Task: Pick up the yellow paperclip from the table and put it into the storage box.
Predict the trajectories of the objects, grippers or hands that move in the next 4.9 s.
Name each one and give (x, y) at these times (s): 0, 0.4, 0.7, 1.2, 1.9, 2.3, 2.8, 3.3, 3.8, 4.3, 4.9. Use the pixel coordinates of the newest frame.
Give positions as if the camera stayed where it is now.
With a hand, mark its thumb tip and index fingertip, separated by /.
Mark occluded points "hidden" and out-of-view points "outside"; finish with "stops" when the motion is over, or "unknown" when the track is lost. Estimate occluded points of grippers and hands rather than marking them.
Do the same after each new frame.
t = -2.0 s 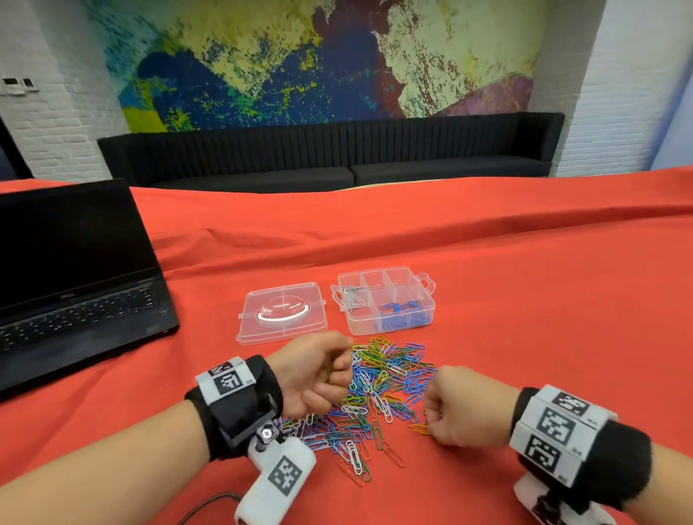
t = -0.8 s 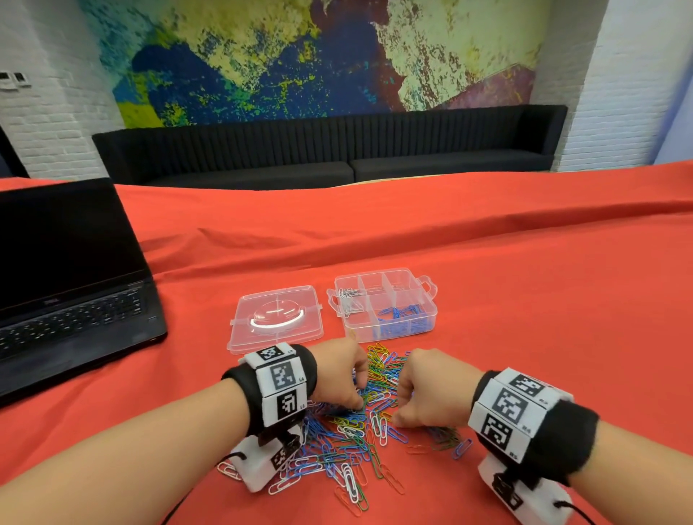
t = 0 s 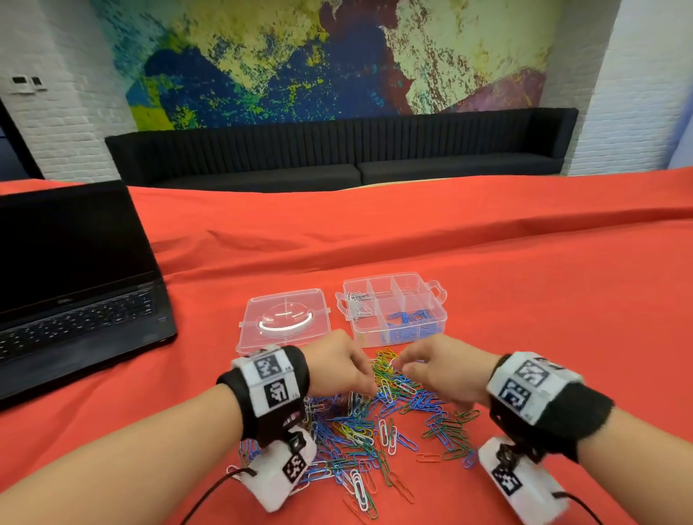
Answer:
bunch of yellow paperclips: hidden (344, 333) (356, 333) (373, 334) (362, 328) (328, 325) (318, 323) (309, 320) (312, 327) (315, 335) hidden
bunch of yellow paperclips: hidden hidden hidden hidden (432, 327) hidden hidden hidden (421, 335) (421, 350) (435, 349)
left hand: (377, 389)/(374, 391) (355, 318)/(350, 323) (385, 352)/(386, 348) (372, 343)/(364, 349) (359, 336)/(351, 335) (332, 323)/(333, 323) (361, 353)/(364, 349) (325, 311)/(315, 318) (349, 355)/(344, 355) (342, 304)/(329, 323) (364, 360)/(358, 359)
right hand: (403, 367)/(393, 372) (408, 349)/(401, 353) (418, 365)/(416, 369) (404, 351)/(403, 357) (426, 313)/(422, 318) (387, 341)/(384, 349) (409, 345)/(418, 344) (377, 356)/(380, 361) (411, 319)/(412, 326) (394, 331)/(409, 343) (417, 347)/(415, 336)

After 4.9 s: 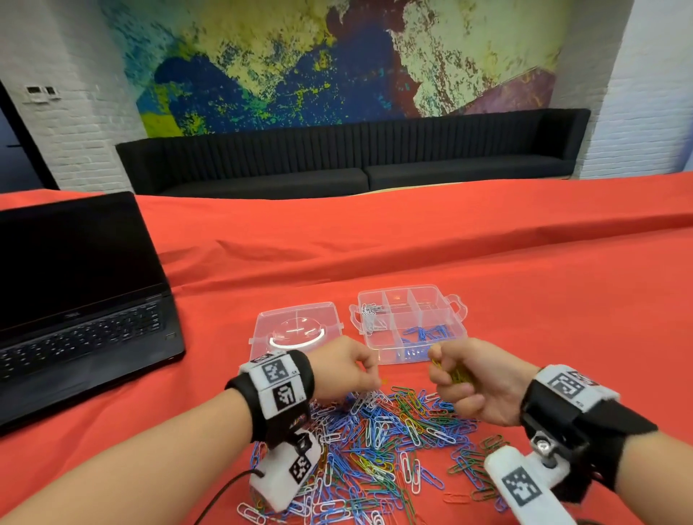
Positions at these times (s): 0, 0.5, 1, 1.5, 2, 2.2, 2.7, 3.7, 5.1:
bunch of yellow paperclips: (459, 375) hidden hidden hidden hidden (482, 422) hidden hidden hidden
left hand: (381, 383)/(375, 383) (403, 377)/(393, 392) (379, 417)/(378, 411) (359, 449)/(357, 440) (388, 457)/(380, 452) (379, 456)/(379, 454) (383, 465)/(375, 458) (405, 397)/(400, 395) (383, 316)/(384, 323)
right hand: (440, 371)/(436, 359) (437, 398)/(447, 403) (427, 405)/(434, 410) (426, 418)/(442, 424) (425, 439)/(437, 441) (452, 418)/(461, 415) (424, 458)/(409, 471) (445, 425)/(453, 434) (444, 334)/(424, 336)

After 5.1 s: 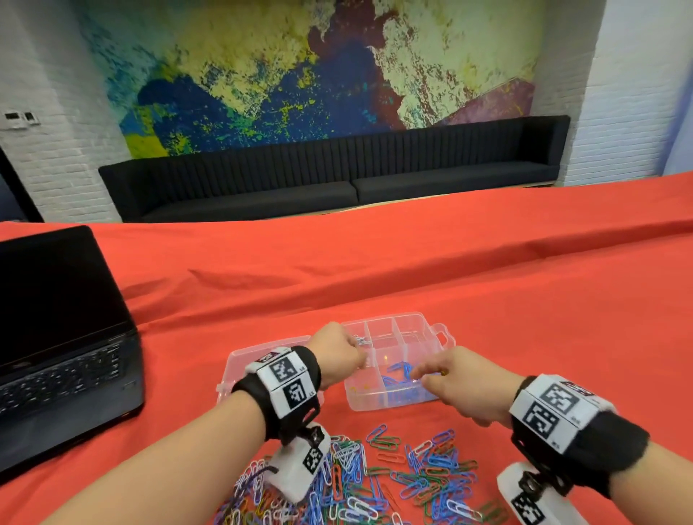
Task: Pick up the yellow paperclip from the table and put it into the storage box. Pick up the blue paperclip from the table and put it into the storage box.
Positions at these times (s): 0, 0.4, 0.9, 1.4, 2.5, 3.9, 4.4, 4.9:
bunch of yellow paperclips: hidden (352, 354) (360, 383) stops
bunch of yellow paperclips: hidden hidden (384, 344) (359, 379) stops
left hand: (362, 357)/(363, 365) (346, 305)/(356, 334) (327, 326)/(335, 320) (338, 363)/(343, 347) (373, 376)/(383, 349) (410, 401)/(417, 396) (402, 452)/(398, 458) (405, 447)/(408, 444)
right hand: (429, 376)/(408, 378) (428, 350)/(416, 354) (383, 307)/(376, 323) (378, 311)/(361, 315) (415, 370)/(417, 336) (467, 462)/(439, 446) (451, 430)/(449, 425) (478, 417)/(472, 422)

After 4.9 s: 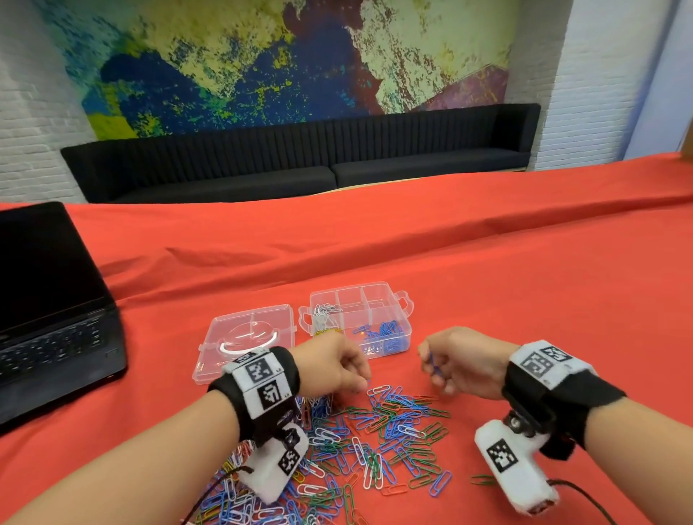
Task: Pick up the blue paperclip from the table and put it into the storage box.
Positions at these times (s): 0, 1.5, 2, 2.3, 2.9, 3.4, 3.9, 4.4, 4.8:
bunch of blue paperclips: hidden hidden hidden (362, 373) hidden hidden (393, 382) (343, 389) (354, 402)
bunch of blue paperclips: (435, 367) hidden (470, 402) (468, 405) (465, 411) (462, 416) (459, 404) (457, 393) (431, 398)
left hand: (365, 386)/(368, 383) (399, 394)/(383, 386) (390, 380)/(383, 382) (388, 349)/(376, 367) (395, 405)/(387, 412) (406, 426)/(393, 417) (396, 386)/(385, 395) (369, 362)/(358, 380) (384, 395)/(380, 398)
right hand: (427, 359)/(421, 362) (427, 390)/(435, 400) (439, 391)/(444, 399) (444, 401)/(439, 419) (422, 418)/(419, 412) (444, 437)/(443, 442) (427, 414)/(428, 411) (442, 380)/(448, 380) (430, 412)/(435, 415)

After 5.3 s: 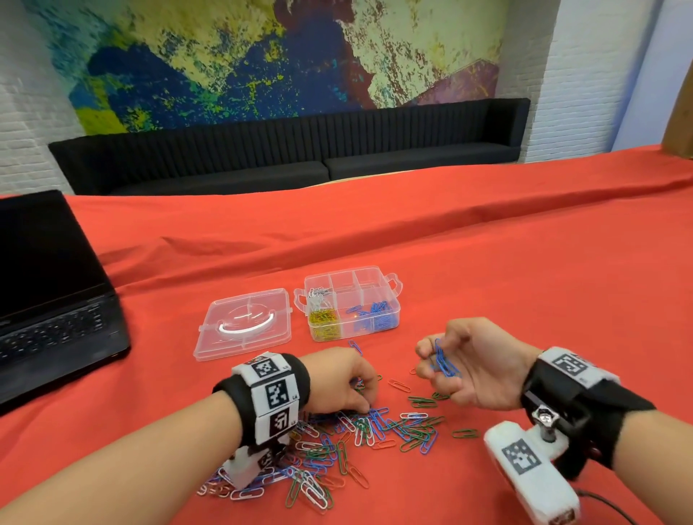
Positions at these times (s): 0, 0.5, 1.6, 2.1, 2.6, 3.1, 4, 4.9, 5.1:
bunch of blue paperclips: (357, 384) (356, 366) (332, 375) (337, 376) (342, 377) hidden hidden hidden hidden
bunch of blue paperclips: (443, 360) (425, 380) (418, 406) (418, 399) (449, 390) (448, 430) (446, 377) (400, 322) (400, 318)
left hand: (371, 405)/(370, 400) (381, 382)/(378, 387) (365, 344)/(342, 369) (378, 415)/(376, 406) (373, 370)/(363, 374) (388, 425)/(381, 416) (380, 431)/(372, 431) (342, 338)/(333, 346) (341, 353)/(329, 353)
right hand: (436, 349)/(427, 351) (413, 390)/(415, 399) (402, 433)/(400, 426) (401, 419)/(397, 415) (430, 384)/(436, 393) (434, 451)/(428, 443) (428, 366)/(428, 369) (380, 344)/(393, 344) (394, 308)/(388, 310)

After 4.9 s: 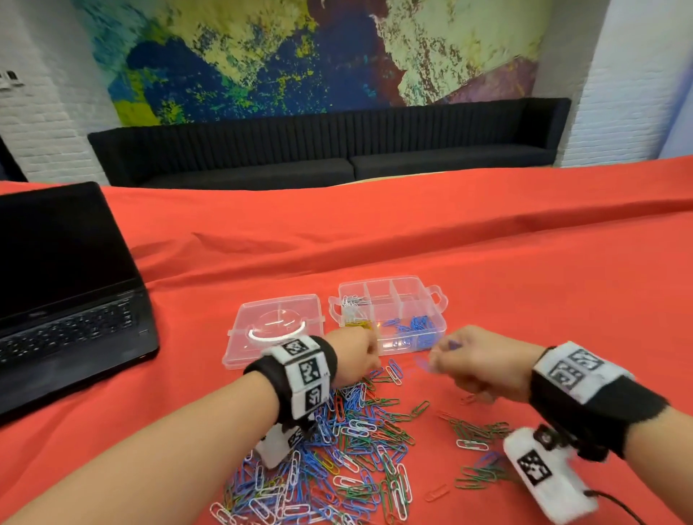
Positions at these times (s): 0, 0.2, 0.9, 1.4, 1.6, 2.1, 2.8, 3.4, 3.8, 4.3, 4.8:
bunch of blue paperclips: hidden hidden (310, 357) hidden hidden hidden hidden hidden hidden hidden (327, 409)
bunch of blue paperclips: (452, 346) (454, 343) hidden hidden hidden hidden hidden hidden hidden hidden (416, 394)
left hand: (381, 357)/(371, 364) (379, 372)/(364, 370) (333, 327)/(330, 342) (351, 440)/(344, 417) (343, 420)/(334, 396) (363, 439)/(364, 412) (350, 425)/(344, 411) (349, 405)/(343, 405) (339, 434)/(327, 424) (334, 426)/(318, 425) (330, 411)/(317, 415)
right hand: (427, 368)/(444, 372) (447, 331)/(441, 333) (414, 381)/(432, 386) (385, 376)/(361, 381) (398, 401)/(363, 399) (407, 406)/(397, 404) (372, 422)/(357, 411) (373, 410)/(373, 409) (383, 403)/(388, 405) (387, 420)/(387, 412) (395, 387)/(398, 389)

